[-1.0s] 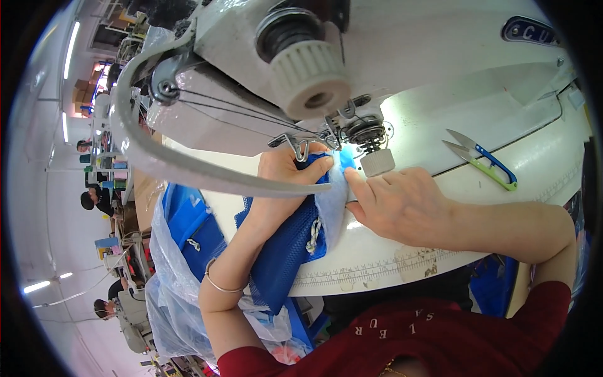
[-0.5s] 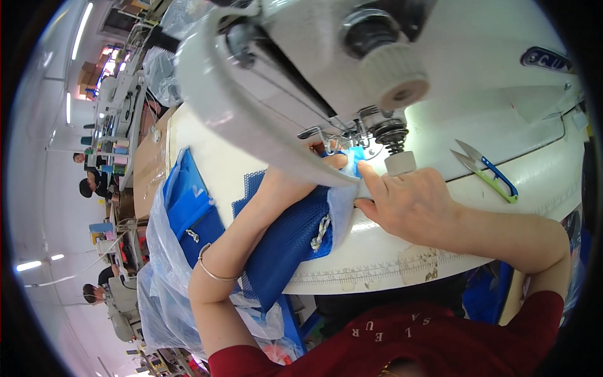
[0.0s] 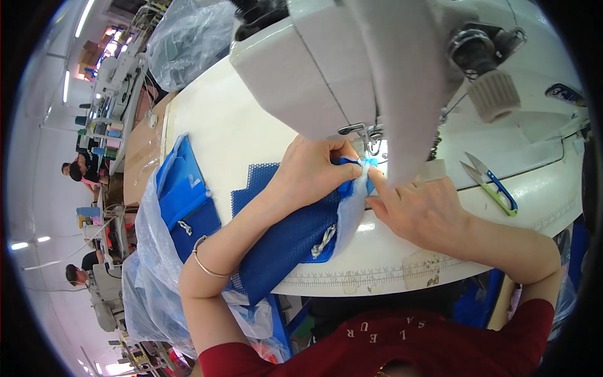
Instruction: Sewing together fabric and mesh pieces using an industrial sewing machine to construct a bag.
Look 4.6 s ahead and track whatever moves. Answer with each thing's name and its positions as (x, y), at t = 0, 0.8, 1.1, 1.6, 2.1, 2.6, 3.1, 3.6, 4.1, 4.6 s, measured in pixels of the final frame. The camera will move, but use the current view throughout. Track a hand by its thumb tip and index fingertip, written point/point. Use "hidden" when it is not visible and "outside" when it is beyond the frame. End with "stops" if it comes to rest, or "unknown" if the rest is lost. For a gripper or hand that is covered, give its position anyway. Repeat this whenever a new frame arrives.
blue mesh and fabric bag piece with white cord: (298, 229) (301, 219) (303, 218) (300, 220) (301, 220) (303, 219) (301, 229) (303, 222) (304, 219) (306, 214)
left hand: (358, 172)/(348, 163) (356, 157)/(349, 144) (360, 153)/(350, 142) (356, 151)/(341, 142) (356, 154)/(346, 142) (355, 154)/(349, 143) (364, 160)/(346, 151) (354, 156)/(348, 142) (357, 154)/(350, 139) (357, 150)/(347, 134)
right hand: (373, 203)/(374, 173) (379, 193)/(399, 193) (384, 194)/(396, 196) (391, 198)/(397, 198) (378, 195)/(398, 198) (379, 194)/(379, 164) (377, 206)/(379, 176) (378, 196)/(379, 164) stops

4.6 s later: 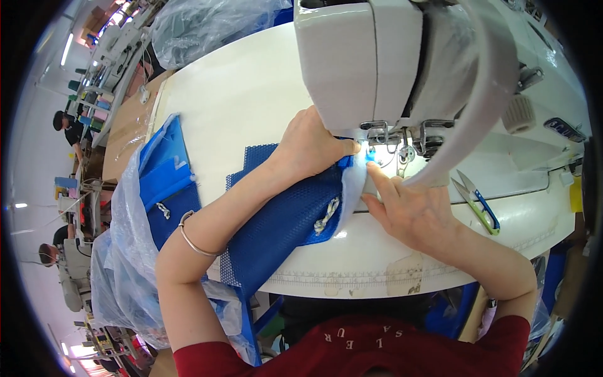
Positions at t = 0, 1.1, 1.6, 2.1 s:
blue mesh and fabric bag piece with white cord: (294, 209) (296, 203) (295, 191) (298, 195)
left hand: (354, 152)/(345, 136) (350, 147)/(349, 130) (355, 121)/(352, 104) (357, 128)/(344, 120)
right hand: (369, 199)/(372, 168) (373, 190)/(377, 160) (374, 189)/(376, 159) (378, 188)/(379, 161)

